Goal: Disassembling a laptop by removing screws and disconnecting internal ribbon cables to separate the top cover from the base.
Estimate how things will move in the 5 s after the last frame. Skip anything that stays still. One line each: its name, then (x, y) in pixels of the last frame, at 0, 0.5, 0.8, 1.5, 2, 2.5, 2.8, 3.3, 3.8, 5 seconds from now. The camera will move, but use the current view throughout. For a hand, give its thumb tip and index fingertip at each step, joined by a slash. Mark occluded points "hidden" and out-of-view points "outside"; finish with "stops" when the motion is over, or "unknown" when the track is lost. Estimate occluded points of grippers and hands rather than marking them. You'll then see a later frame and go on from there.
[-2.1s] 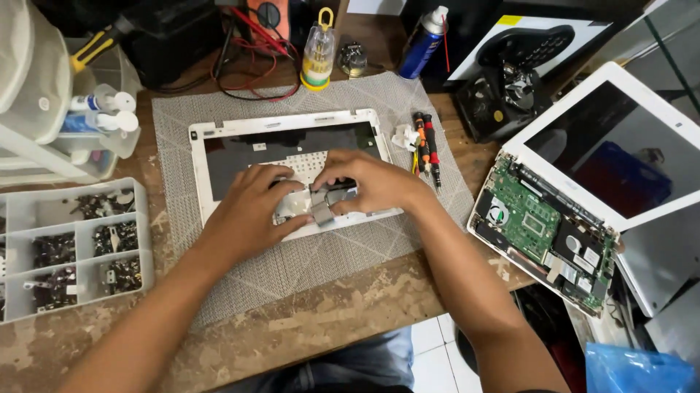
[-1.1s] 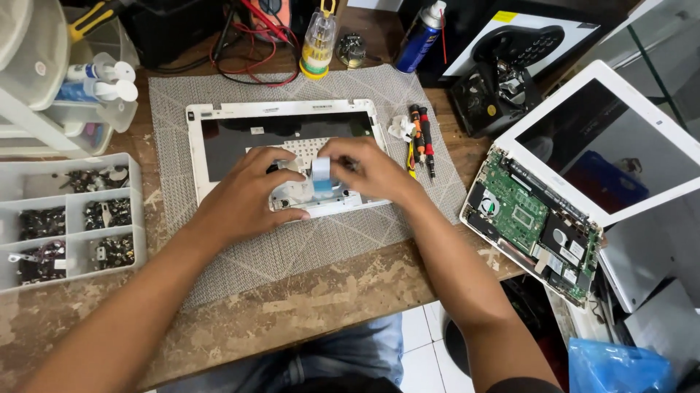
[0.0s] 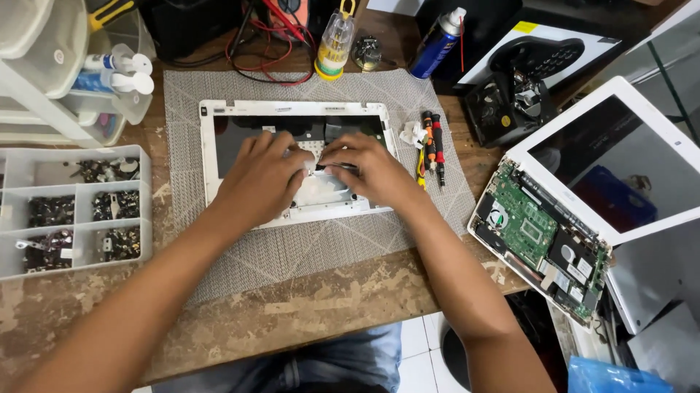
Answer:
wide grey ribbon cable with blue tip: (338, 141) (347, 128) (351, 128) stops
left hand: (301, 175)/(306, 166) (301, 161)/(306, 163) (301, 162)/(305, 164) (312, 161)/(305, 163) (299, 158)/(312, 156) (301, 164)/(299, 164) (308, 160)/(301, 162) (309, 166)/(302, 158) (310, 165)/(302, 156) (298, 163)/(293, 167)

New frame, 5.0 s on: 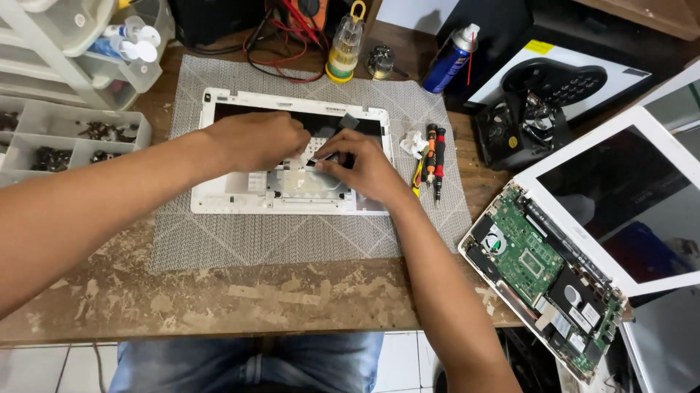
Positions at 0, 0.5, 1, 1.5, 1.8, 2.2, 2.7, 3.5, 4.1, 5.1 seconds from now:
left hand: (290, 153)/(285, 157) (283, 151)/(304, 147) (269, 158)/(292, 129) (267, 159)/(271, 161) (262, 165)/(267, 166) (259, 165)/(264, 168) (265, 166)/(264, 165) (268, 175)/(277, 172) (273, 181)/(278, 178) (277, 181)/(281, 181)
right hand: (318, 167)/(316, 157) (318, 166)/(313, 151) (292, 158)/(286, 146) (283, 154)/(279, 147) (286, 153)/(279, 151) (286, 150)/(281, 154) (289, 163)/(277, 148) (285, 161)/(282, 167) (285, 161)/(283, 167) (300, 173)/(294, 166)

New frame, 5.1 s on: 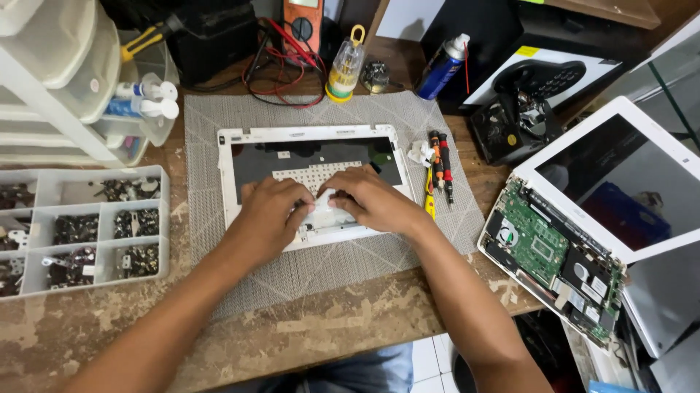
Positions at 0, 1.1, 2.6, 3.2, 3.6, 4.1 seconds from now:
left hand: (305, 213)/(308, 211) (313, 208)/(316, 211) (324, 220)/(323, 214) (307, 232)/(322, 221) (318, 230)/(323, 220) (316, 205)/(315, 197)
right hand: (329, 202)/(320, 195) (332, 198)/(318, 200) (356, 205)/(327, 188) (346, 204)/(338, 206) (343, 201)/(337, 203) (348, 210)/(339, 189)

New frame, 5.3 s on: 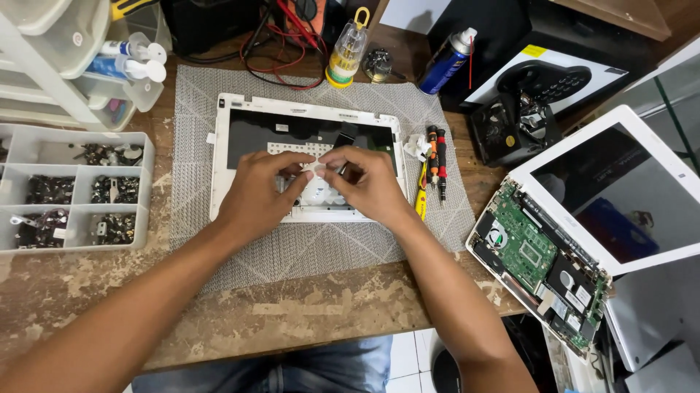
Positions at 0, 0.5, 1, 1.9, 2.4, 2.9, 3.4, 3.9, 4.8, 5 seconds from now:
left hand: (308, 177)/(315, 166) (309, 174)/(318, 163) (316, 177)/(323, 165) (309, 175)/(315, 166) (313, 176)/(309, 169) (313, 178)/(311, 173) (313, 172)/(312, 172) (311, 178)/(308, 180) (301, 184)/(298, 191) (305, 189)/(300, 195)
right hand: (319, 173)/(316, 162) (328, 164)/(320, 153) (328, 169)/(329, 149) (338, 169)/(327, 160) (327, 175)/(327, 159) (322, 175)/(327, 157) (322, 176)/(325, 158) (322, 174)/(326, 159) (322, 168)/(314, 165) (323, 169)/(315, 166)

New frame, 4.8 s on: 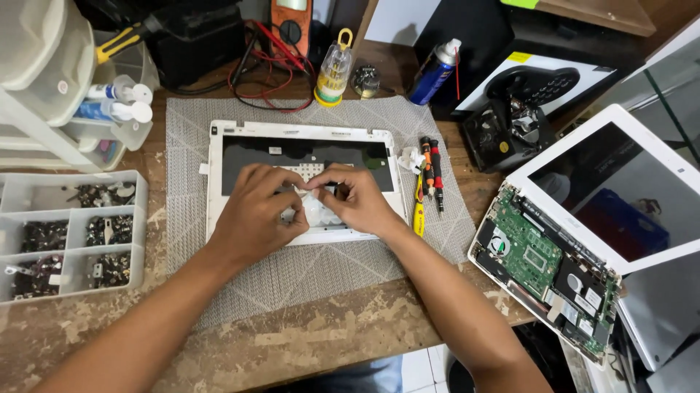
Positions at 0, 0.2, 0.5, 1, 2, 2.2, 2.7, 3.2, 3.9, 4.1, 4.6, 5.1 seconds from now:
wide grey ribbon cable with blue tip: hidden hidden hidden hidden hidden hidden (339, 165) (334, 171) (339, 175) (340, 173) (341, 181) (340, 180)
left hand: (296, 207)/(293, 214) (299, 212)/(295, 219) (299, 220)/(292, 227) (296, 225)/(292, 226) (305, 203)/(309, 180) (301, 203)/(314, 178) (304, 193)/(310, 189) (304, 196)/(306, 195) (303, 197)/(306, 197) (304, 193)/(307, 193) (303, 191)/(307, 192) (302, 197)/(306, 194)
right hand: (315, 189)/(307, 187) (316, 190)/(308, 188) (315, 189)/(307, 187) (313, 194)/(306, 187) (329, 189)/(322, 193) (335, 196)/(323, 201) (320, 208)/(318, 204) (321, 212)/(327, 215) (322, 226)/(329, 231) (325, 224)/(330, 231) (326, 227)/(331, 237) (324, 214)/(334, 207)

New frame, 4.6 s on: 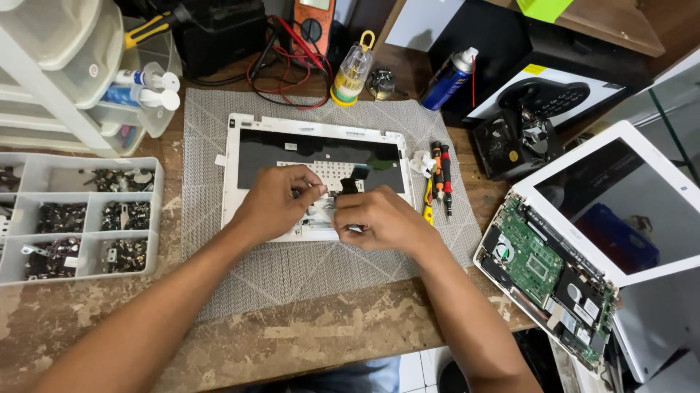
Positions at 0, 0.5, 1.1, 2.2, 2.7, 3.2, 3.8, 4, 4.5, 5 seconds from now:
wide grey ribbon cable with blue tip: (353, 181) (353, 181) (340, 174) (353, 189) (345, 213) stops
small white ribbon cable: (327, 199) (325, 201) (316, 201) (319, 195) (325, 195) (349, 181) (364, 172) (364, 166) (360, 178) (352, 182)
left hand: (319, 189)/(323, 191) (318, 195)/(322, 193) (317, 186)/(321, 186) (318, 204)/(322, 180) (314, 211)/(327, 180) (348, 192)/(350, 167) (363, 167)/(360, 173) (364, 165)/(361, 170) (362, 183)/(355, 175) (338, 195)/(351, 184)
right hand: (340, 226)/(344, 237) (339, 213)/(349, 207) (322, 213)/(321, 211) (346, 233)/(341, 224) (361, 184)/(364, 182) (353, 185)/(353, 183) (371, 168)/(352, 176) (388, 163)/(370, 152) (365, 190)/(363, 164) (360, 180)/(361, 174)

